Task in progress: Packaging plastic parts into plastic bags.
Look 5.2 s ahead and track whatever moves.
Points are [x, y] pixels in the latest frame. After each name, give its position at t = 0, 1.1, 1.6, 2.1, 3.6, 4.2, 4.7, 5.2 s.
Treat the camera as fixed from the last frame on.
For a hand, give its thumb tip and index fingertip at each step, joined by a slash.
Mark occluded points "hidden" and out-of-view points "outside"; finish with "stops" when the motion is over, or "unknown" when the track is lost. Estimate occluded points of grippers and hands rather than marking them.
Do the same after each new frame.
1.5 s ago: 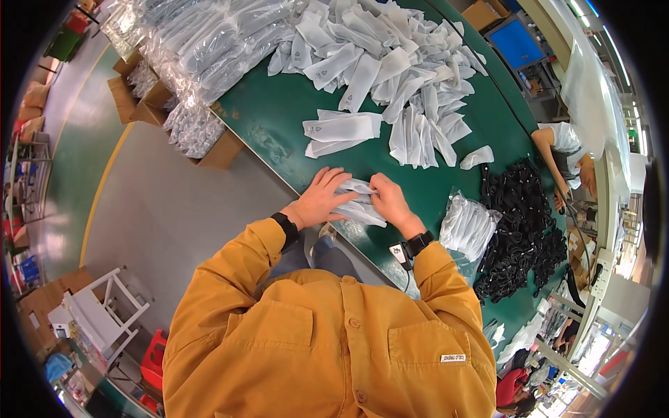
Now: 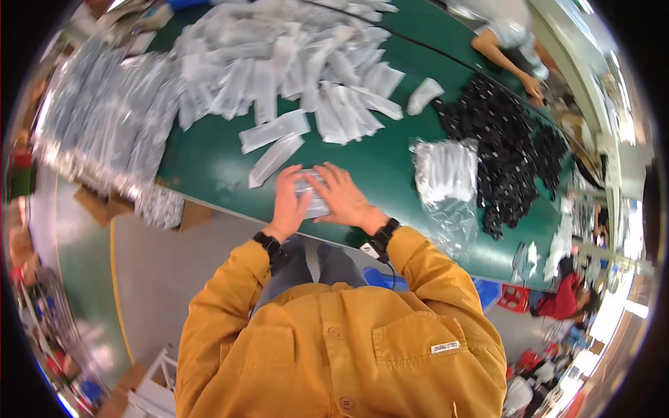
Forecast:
clear plastic bag of sleeved parts: [447, 188] [456, 196] [436, 196] [438, 194] [431, 171] stops
stack of white sleeved parts: [311, 195] [439, 251] [414, 203] hidden hidden hidden hidden hidden
part in white plastic sleeve: [424, 96] [424, 96] [424, 96] [424, 96] [429, 115] [322, 164] [279, 171] [302, 172]
part in white plastic sleeve: [275, 160] [275, 160] [275, 160] [275, 160] [275, 160] [275, 160] [307, 193] [307, 188]
left hand: [309, 194]/[304, 174] [441, 240]/[446, 237] [425, 250]/[433, 249] [433, 248]/[435, 246] [411, 124]/[410, 112] [324, 191]/[315, 176] [290, 208]/[288, 195] [291, 205]/[290, 187]
right hand: [319, 214]/[311, 172] [425, 263]/[454, 254] [403, 208]/[432, 203] [417, 200]/[445, 203] [472, 215]/[484, 201] [321, 137]/[318, 140] [309, 167]/[303, 159] [303, 128]/[298, 120]

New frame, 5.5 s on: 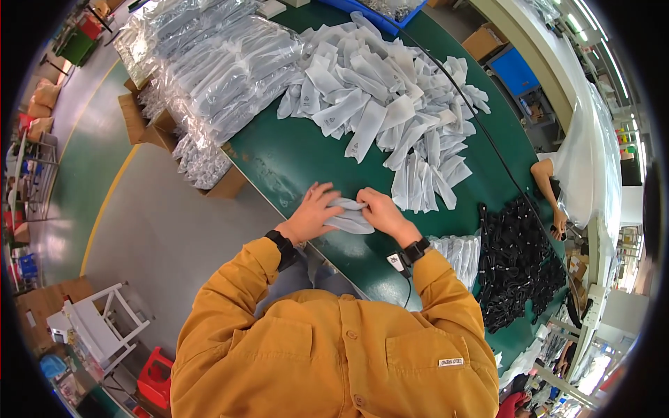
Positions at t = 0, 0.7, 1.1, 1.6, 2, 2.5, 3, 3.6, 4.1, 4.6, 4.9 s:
clear plastic bag of sleeved parts: [458, 258] [458, 258] [458, 258] [458, 258] [458, 258] [458, 258] [458, 258] [448, 270] [454, 282] [444, 272] [443, 269]
stack of white sleeved parts: [349, 216] [353, 223] [349, 220] [357, 228] [354, 220] [350, 215] [353, 233] [439, 334] [431, 296] [435, 258] hidden
part in white plastic sleeve: [366, 131] [343, 178] hidden hidden hidden hidden hidden hidden hidden hidden hidden
left hand: [332, 227]/[341, 208] [335, 234]/[346, 206] [336, 236]/[352, 201] [333, 239]/[351, 208] [333, 232]/[352, 204] [344, 229]/[354, 204] [354, 213]/[361, 207] [438, 320]/[442, 314] [437, 312]/[440, 312] [428, 330]/[432, 329] [424, 322]/[427, 322]
right hand: [367, 201]/[363, 193] [358, 188]/[360, 177] [360, 218]/[361, 195] [407, 136]/[402, 120] [372, 203]/[372, 198] [345, 236]/[356, 195] [346, 256]/[368, 222] [432, 355]/[440, 330] [428, 297]/[429, 273] [413, 262]/[441, 252] [408, 266]/[439, 252]

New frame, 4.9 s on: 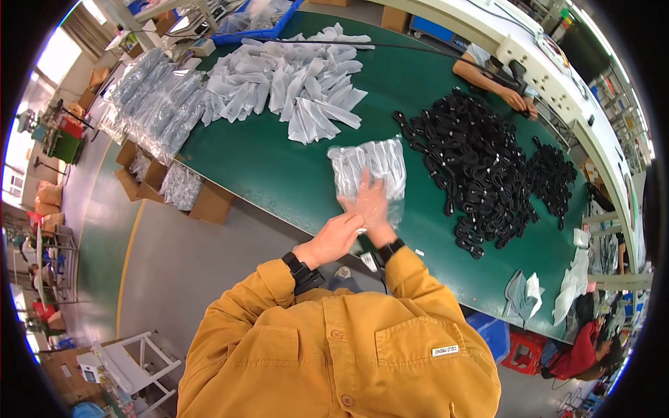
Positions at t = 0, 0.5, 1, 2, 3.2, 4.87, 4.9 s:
left hand: [361, 233]/[362, 230] [365, 235]/[364, 232] [349, 169]/[351, 153] [354, 165]/[371, 149] [283, 157]/[295, 154] [249, 184]/[253, 177] [249, 184]/[253, 177]
right hand: [342, 196]/[368, 170] [373, 198]/[381, 183] [363, 204]/[368, 198] [389, 196]/[395, 196] [304, 152]/[310, 147] [301, 130]/[306, 128] [298, 127]/[303, 125]

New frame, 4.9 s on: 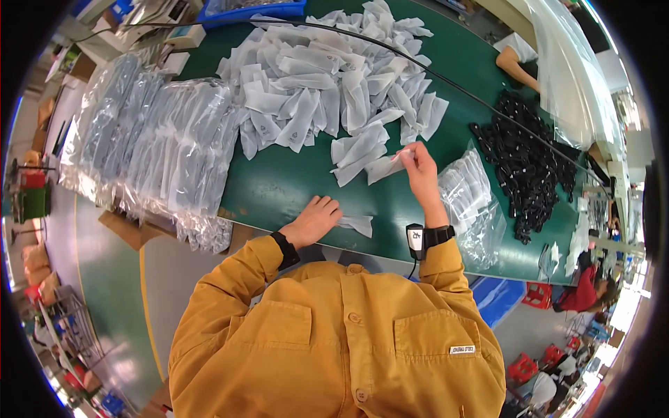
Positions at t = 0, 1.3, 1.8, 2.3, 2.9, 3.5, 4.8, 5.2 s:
part in white plastic sleeve: hidden [382, 174] [395, 190] [348, 194] hidden hidden hidden hidden
part in white plastic sleeve: hidden [367, 153] [367, 153] [367, 153] [362, 157] [383, 179] [353, 198] hidden
left hand: [335, 224]/[339, 216] [330, 227]/[346, 214] [335, 232]/[347, 215] [340, 235]/[349, 218] [340, 234]/[354, 215] [340, 231]/[354, 208] [340, 227]/[355, 204] [341, 228]/[354, 201]
right hand: [395, 156]/[397, 151] [378, 190]/[385, 183] [396, 180]/[394, 172] [362, 205]/[368, 195] [380, 161]/[383, 148] [380, 198]/[384, 187] [361, 202]/[361, 187] [376, 155]/[375, 146]

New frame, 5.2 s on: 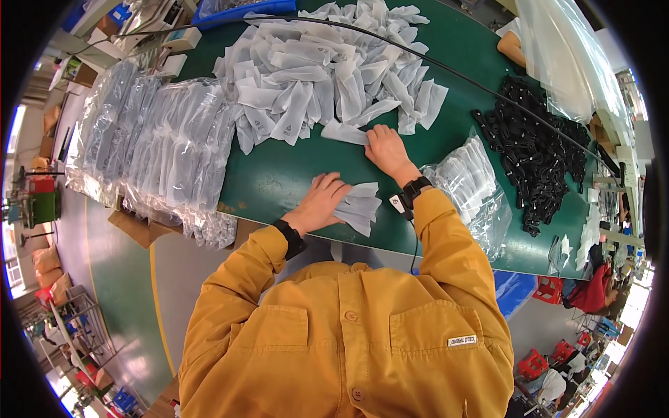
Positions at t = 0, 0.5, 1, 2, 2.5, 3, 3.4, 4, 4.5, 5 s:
clear plastic bag of sleeved parts: [473, 188] [473, 188] [473, 188] [487, 196] [466, 185] [473, 187] stops
stack of white sleeved parts: [355, 206] [353, 197] [351, 195] [479, 224] [469, 186] hidden hidden hidden hidden hidden
part in white plastic sleeve: hidden hidden hidden hidden hidden hidden hidden [381, 169] [372, 182] [364, 179]
left hand: [340, 220]/[352, 191] [342, 214]/[354, 183] [336, 206]/[352, 181] [486, 236]/[489, 233] [488, 244]/[491, 240] [435, 114]/[436, 94] [395, 144]/[413, 129] [327, 206]/[325, 187] [338, 213]/[335, 199] [362, 226]/[368, 210]
right hand: [372, 144]/[371, 135] [358, 215]/[363, 177] [353, 212]/[358, 181] [476, 245]/[480, 225] [461, 199]/[483, 179] [501, 254]/[503, 251] [490, 226]/[490, 221] [344, 168]/[342, 159] [356, 197]/[351, 189] [386, 189]/[388, 175]

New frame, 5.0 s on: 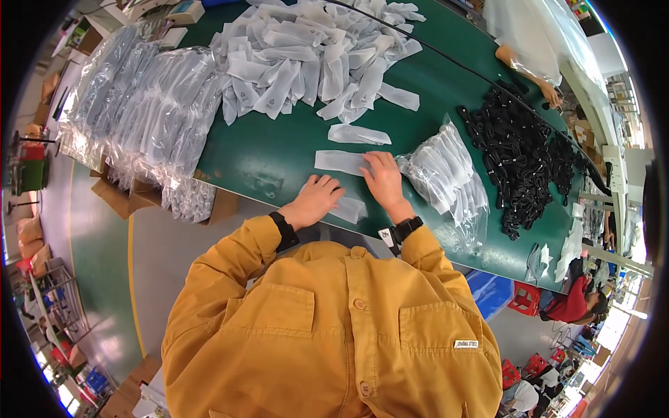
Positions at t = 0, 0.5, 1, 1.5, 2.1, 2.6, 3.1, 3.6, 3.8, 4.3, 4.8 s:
stack of white sleeved parts: [347, 209] [346, 193] [353, 181] [356, 187] [356, 187] [358, 188] [358, 189] [354, 189] [349, 185] [350, 186] [344, 185]
part in white plastic sleeve: [342, 162] [333, 185] hidden hidden hidden hidden hidden hidden hidden hidden hidden
part in white plastic sleeve: [359, 135] [359, 135] [348, 167] hidden hidden hidden hidden hidden hidden hidden hidden
part in white plastic sleeve: [398, 97] [398, 97] [398, 97] [398, 97] [399, 96] [400, 105] [375, 132] [349, 159] hidden hidden hidden
left hand: [335, 207]/[342, 192] [340, 197]/[345, 189] [340, 194]/[349, 177] [339, 203]/[348, 180] [339, 202]/[350, 180] [339, 203]/[351, 172] [339, 204]/[353, 173] [339, 203]/[353, 172] [338, 205]/[351, 177] [336, 205]/[350, 173] [336, 173]/[345, 163]
right hand: [362, 173]/[365, 159] [353, 188]/[354, 173] [352, 170]/[354, 156] [357, 104]/[373, 104] [384, 101]/[390, 97] [396, 114]/[404, 104] [354, 128]/[359, 121] [362, 171]/[363, 160] [358, 175]/[359, 165] [355, 199]/[365, 172] [341, 204]/[349, 167]

